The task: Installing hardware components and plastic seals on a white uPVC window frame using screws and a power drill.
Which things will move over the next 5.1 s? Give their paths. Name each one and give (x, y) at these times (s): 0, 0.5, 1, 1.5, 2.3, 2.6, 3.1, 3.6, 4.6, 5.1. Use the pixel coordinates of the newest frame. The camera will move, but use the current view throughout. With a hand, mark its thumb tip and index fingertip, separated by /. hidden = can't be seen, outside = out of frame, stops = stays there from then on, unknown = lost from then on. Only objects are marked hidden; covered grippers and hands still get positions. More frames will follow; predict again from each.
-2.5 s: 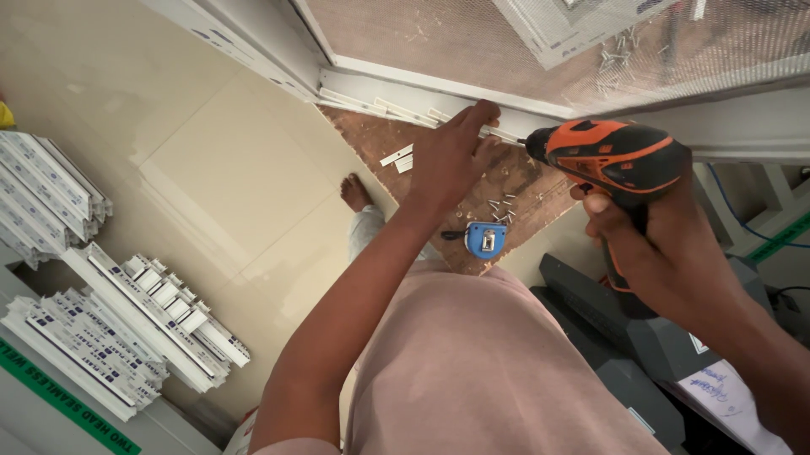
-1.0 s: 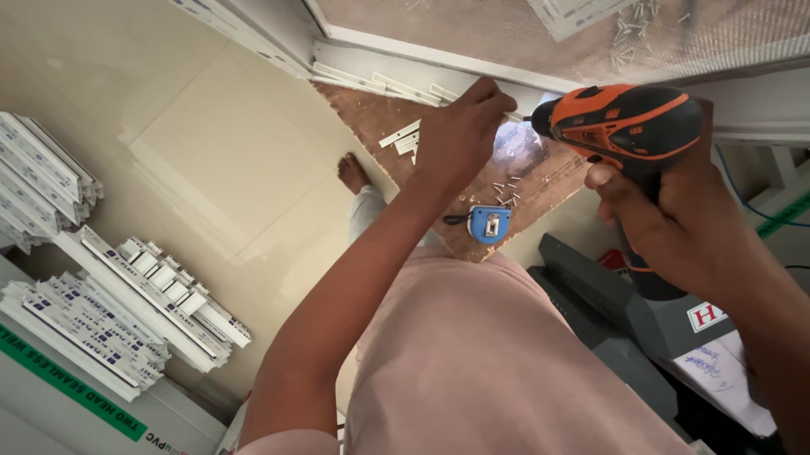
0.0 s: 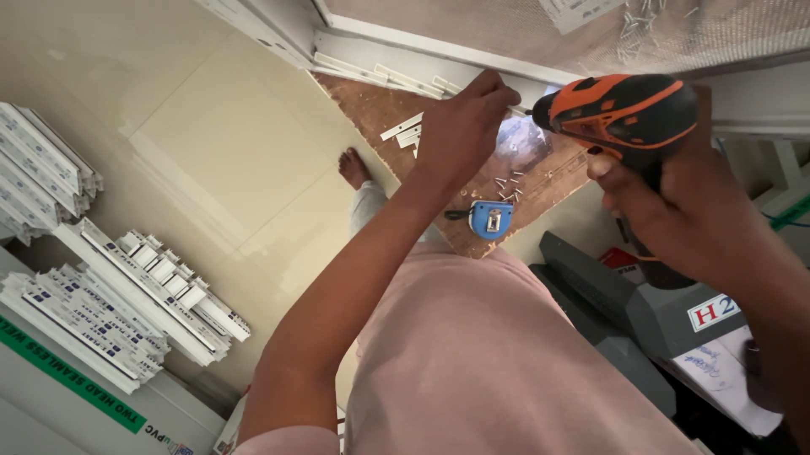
orange and black cordless drill: (623, 126) (611, 125) (722, 177) (704, 221) hidden hidden (736, 138) stops
white plastic pivot strip: (445, 85) (445, 85) (445, 85) (445, 85) (445, 85) (445, 85) (445, 85) (445, 85) (463, 79) (490, 84)
white plastic pivot strip: (516, 110) (518, 111) (544, 115) (547, 102) (547, 102) (547, 102) (547, 102) (526, 94) (536, 98) (542, 100)
left hand: (508, 106)/(515, 102) (508, 109)/(514, 103) (517, 120)/(518, 101) (506, 119)/(508, 90) (497, 123)/(488, 83) (471, 160)/(466, 133) (511, 159)/(509, 107) (503, 159)/(507, 113) (461, 149)/(467, 88) (418, 143)/(422, 86)
right hand: (604, 164)/(601, 117) (595, 166)/(580, 124) (678, 232)/(671, 176) (695, 267)/(724, 195) (677, 108)/(683, 78) (679, 131)/(692, 106) (539, 126)/(547, 109) (521, 105)/(537, 99) (478, 94)/(492, 81) (450, 123)/(461, 101)

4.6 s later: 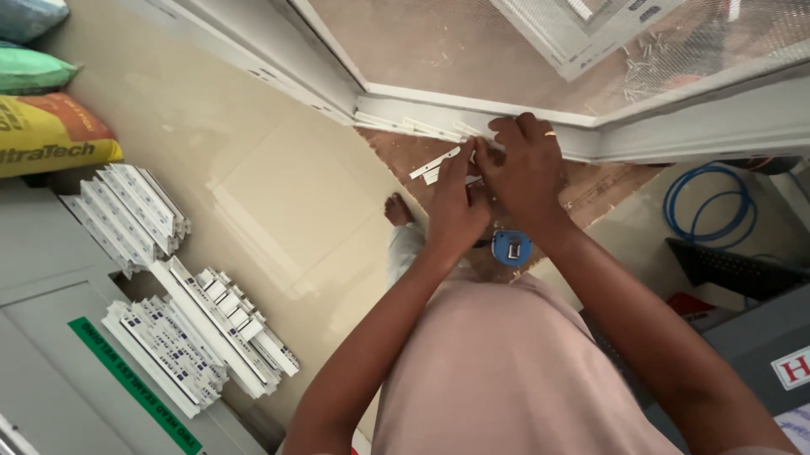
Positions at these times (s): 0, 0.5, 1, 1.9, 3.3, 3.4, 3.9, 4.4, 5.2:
white plastic pivot strip: (467, 130) (484, 149) stops
white plastic pivot strip: (521, 144) (524, 147) (524, 147) (524, 147) (544, 159) (547, 163) (566, 169) (545, 165) (552, 166)
flat white plastic strip with holes: hidden hidden hidden hidden (534, 195) (551, 200) (599, 221) (578, 161) hidden
left hand: (472, 191)/(471, 138) (430, 189)/(430, 140) (396, 182)/(388, 142) (386, 185)/(379, 129) (494, 179)/(526, 147) (500, 179)/(531, 148) (545, 169)/(543, 153) (525, 177)/(524, 146) (528, 174)/(529, 149)
right hand: (480, 143)/(491, 130) (453, 170)/(460, 151) (422, 140)/(431, 137) (389, 137)/(396, 128) (533, 209)/(555, 184) (553, 214)/(571, 187) (598, 219)/(604, 197) (588, 183)/(590, 146) (585, 177)/(569, 154)

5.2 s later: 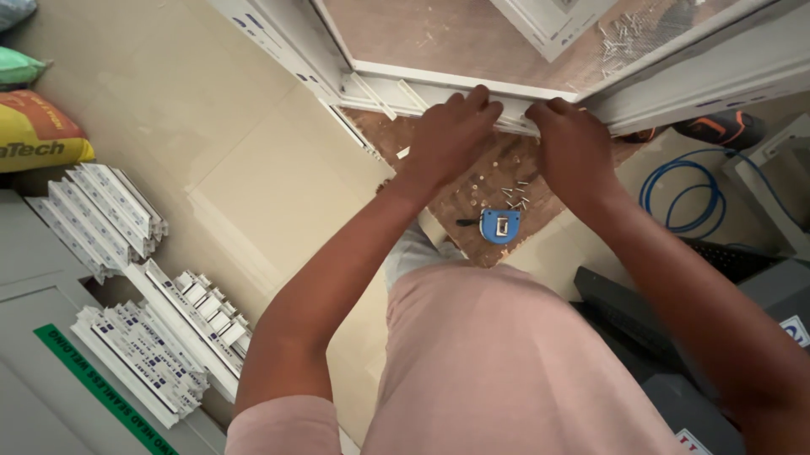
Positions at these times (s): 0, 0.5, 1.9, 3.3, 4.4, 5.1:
white plastic pivot strip: (414, 96) (414, 96) (414, 96) (422, 116) (404, 115) (404, 115)
white plastic pivot strip: (513, 123) hidden (542, 126) (505, 129) (508, 128) (533, 132)
left hand: (492, 137)/(491, 112) (513, 137)/(523, 115) (510, 135)/(524, 114) (425, 128)/(411, 112) (497, 138)/(488, 107) (520, 141)/(525, 120)
right hand: (545, 135)/(529, 113) (542, 166)/(534, 128) (540, 202)/(539, 177) (545, 162)/(534, 135) (549, 161)/(535, 134) (550, 170)/(555, 127)

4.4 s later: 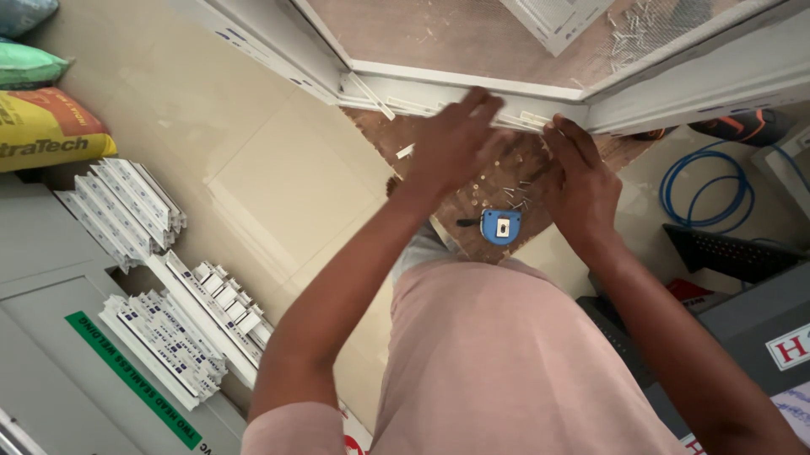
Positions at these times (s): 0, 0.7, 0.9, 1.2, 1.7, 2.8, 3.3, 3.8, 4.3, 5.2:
white plastic pivot strip: (519, 124) (546, 129) (548, 130) (549, 130) (553, 128) (512, 124) (513, 127) (512, 126) (511, 125) (502, 118)
flat white plastic strip with holes: (535, 119) hidden hidden hidden hidden (532, 118) (534, 119) (533, 120) (533, 118) (531, 137)
left hand: (508, 134)/(499, 102) (531, 138)/(538, 116) (525, 138)/(539, 116) (521, 144)/(541, 117) (522, 145)/(542, 117) (384, 125)/(388, 92) (402, 120)/(356, 88) (418, 116)/(372, 102) (445, 119)/(378, 101) (422, 146)/(352, 107)
right hand: (561, 159)/(548, 131) (562, 167)/(569, 124) (561, 174)/(577, 128) (562, 175)/(592, 133) (582, 186)/(618, 155) (557, 149)/(544, 131) (552, 148)/(541, 134) (555, 150)/(541, 132) (553, 148)/(542, 132) (556, 151)/(547, 141)

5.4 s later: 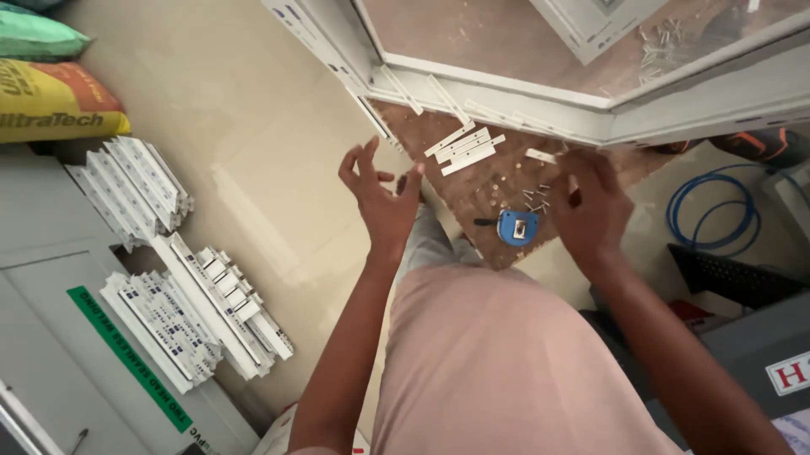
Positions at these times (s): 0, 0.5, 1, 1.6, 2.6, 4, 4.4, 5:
white plastic pivot strip: (491, 114) (491, 114) (491, 114) (478, 86) (494, 83) (449, 93) stops
flat white plastic strip with holes: (542, 155) (493, 165) (481, 155) stops
left hand: (422, 169)/(375, 136) (387, 160)/(357, 126) (370, 156)/(359, 118) (369, 174)/(366, 140) (364, 176)/(365, 149) (358, 178)/(361, 157) (356, 180)/(361, 160) (353, 188)/(357, 169)
right hand: (566, 170)/(561, 156) (501, 173)/(504, 161) (433, 208)/(433, 194) (478, 107)/(492, 91) (499, 98)/(517, 99) (549, 187)/(557, 192) (512, 181)/(518, 185) (512, 178)/(513, 183)

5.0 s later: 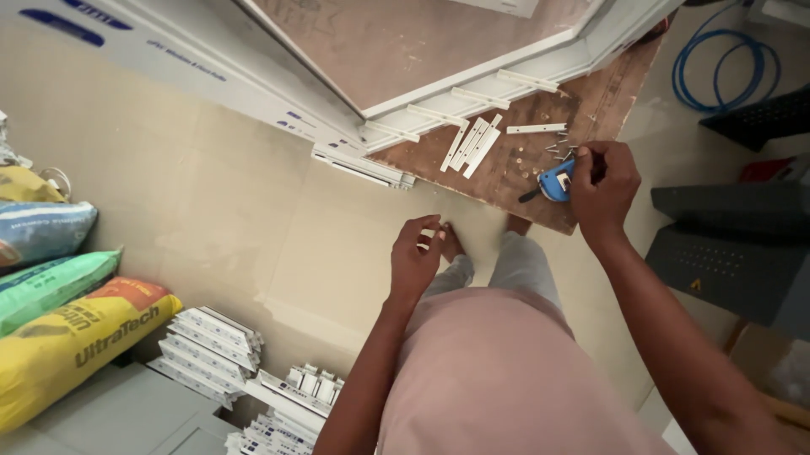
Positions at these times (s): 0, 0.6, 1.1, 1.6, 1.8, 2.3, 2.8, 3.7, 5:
left hand: (442, 234)/(437, 216) (499, 240)/(490, 221) (528, 255)/(514, 236) (576, 243)/(554, 224) (704, 271)/(682, 248) (707, 306)/(689, 281) (618, 412)/(606, 380) (532, 359)/(525, 388) (495, 338)/(507, 345)
right hand: (584, 148)/(587, 152) (594, 163)/(597, 162) (592, 160)/(594, 157) (586, 164)/(592, 157) (591, 164)/(597, 157) (595, 190)/(598, 187) (603, 180)/(608, 175) (605, 188)/(607, 181) (586, 138)/(586, 123)

